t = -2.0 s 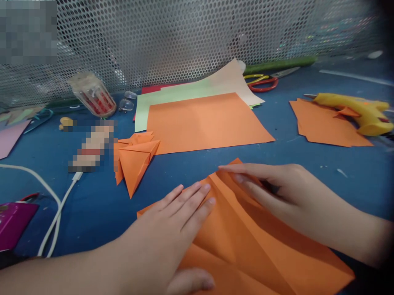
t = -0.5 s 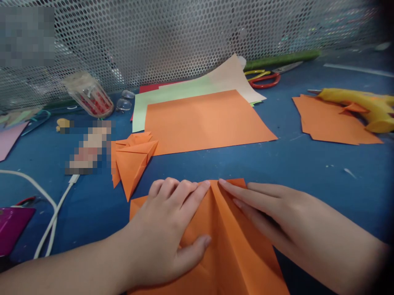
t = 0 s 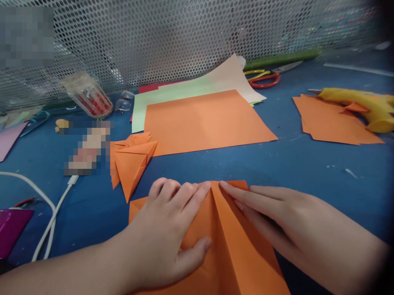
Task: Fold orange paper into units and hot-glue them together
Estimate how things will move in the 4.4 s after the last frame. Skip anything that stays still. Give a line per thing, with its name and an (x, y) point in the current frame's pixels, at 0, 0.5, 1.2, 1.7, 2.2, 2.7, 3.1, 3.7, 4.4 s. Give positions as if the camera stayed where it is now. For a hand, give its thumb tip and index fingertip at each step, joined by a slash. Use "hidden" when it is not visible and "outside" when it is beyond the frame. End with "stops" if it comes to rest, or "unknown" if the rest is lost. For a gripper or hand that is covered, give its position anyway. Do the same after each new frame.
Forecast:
creased orange paper sheet: (200, 242) (201, 238) (196, 236) (195, 237) (187, 226) (184, 224) (182, 222) (181, 220) (179, 217)
orange paper strip: (252, 242) (255, 239) (254, 232) (255, 231) (242, 218) (244, 217) (243, 213) (244, 205) (247, 203)
left hand: (204, 230)/(208, 187) (211, 236)/(214, 197) (219, 250)/(213, 188) (216, 254)/(219, 200) (214, 237)/(213, 187) (204, 229)/(212, 195) (219, 265)/(218, 205) (223, 274)/(218, 206) (214, 261)/(226, 218)
right hand: (257, 195)/(220, 198) (259, 196)/(223, 196) (240, 186)/(219, 186) (243, 187)/(222, 196) (239, 194)/(223, 204) (240, 190)/(219, 196) (238, 198)/(221, 199) (237, 209)/(216, 204) (235, 219)/(215, 195)

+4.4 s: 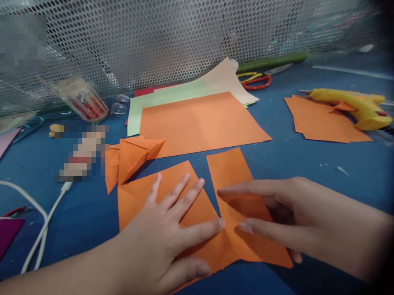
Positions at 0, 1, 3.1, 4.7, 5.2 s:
creased orange paper sheet: (175, 221) (171, 208) (210, 192) (224, 211) (226, 212)
orange paper strip: (243, 205) (234, 188) (299, 119) stops
left hand: (212, 266)/(223, 220) outside/(229, 226) (143, 217)/(197, 190) (205, 253)/(225, 237) (200, 245)/(216, 228)
right hand: (231, 221)/(212, 197) (233, 218)/(212, 194) (236, 182)/(282, 196) (238, 198)/(219, 198) (261, 210)/(210, 195)

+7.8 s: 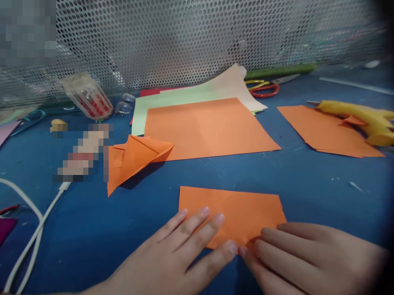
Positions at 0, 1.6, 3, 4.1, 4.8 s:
creased orange paper sheet: (233, 218) (236, 189) (221, 194) (210, 196) (224, 198)
left hand: (208, 269)/(234, 245) (181, 188)/(188, 172) (174, 199)/(177, 180) (165, 200)/(191, 185) (186, 213)/(205, 214)
right hand: (250, 271)/(245, 268) (240, 150)/(235, 150) (241, 179)/(253, 188) (216, 214)/(209, 184) (249, 195)/(239, 205)

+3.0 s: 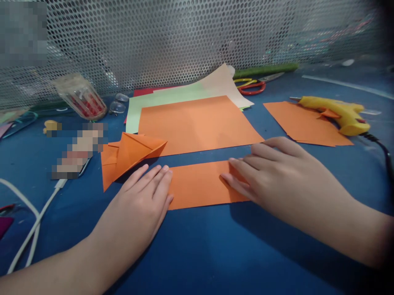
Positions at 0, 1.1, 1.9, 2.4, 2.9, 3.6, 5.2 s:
creased orange paper sheet: (209, 184) (199, 186) (210, 185) (218, 204) (212, 198) (226, 183) (235, 181)
left hand: (166, 189)/(170, 174) (158, 192)/(183, 178) (176, 200)/(192, 200) (170, 189)/(181, 198) (162, 188)/(157, 212) (168, 200)/(195, 200) (179, 203)/(184, 205)
right hand: (227, 169)/(240, 178) (205, 202)/(199, 175) (230, 180)/(224, 192) unknown

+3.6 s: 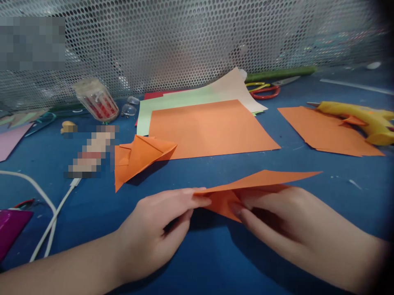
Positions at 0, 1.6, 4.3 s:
creased orange paper sheet: (240, 190) (249, 189) (254, 243)
left hand: (180, 204)/(207, 206) (192, 208)/(195, 210) (186, 217)/(206, 198)
right hand: (239, 202)/(247, 231) (239, 202)/(256, 222) (228, 181)/(218, 178)

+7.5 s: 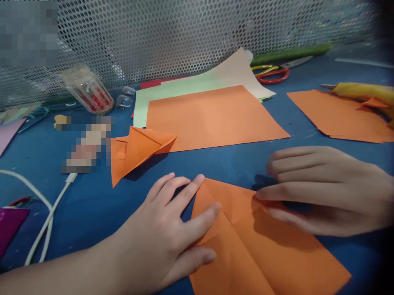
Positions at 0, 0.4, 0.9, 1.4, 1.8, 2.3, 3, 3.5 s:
creased orange paper sheet: (252, 246) (238, 243) (226, 244) stops
left hand: (213, 246)/(215, 208) (208, 239)/(209, 206) (190, 212)/(206, 198) (195, 215)/(209, 197) (196, 214)/(209, 195) (194, 217)/(211, 203) (191, 217)/(213, 190) (200, 226)/(212, 188)
right hand: (258, 215)/(249, 205) (249, 196)/(216, 180) (242, 186)/(223, 186) (256, 200)/(214, 197) (255, 201)/(216, 196) (258, 206)/(218, 197) (253, 202)/(215, 193) (255, 204)/(217, 195)

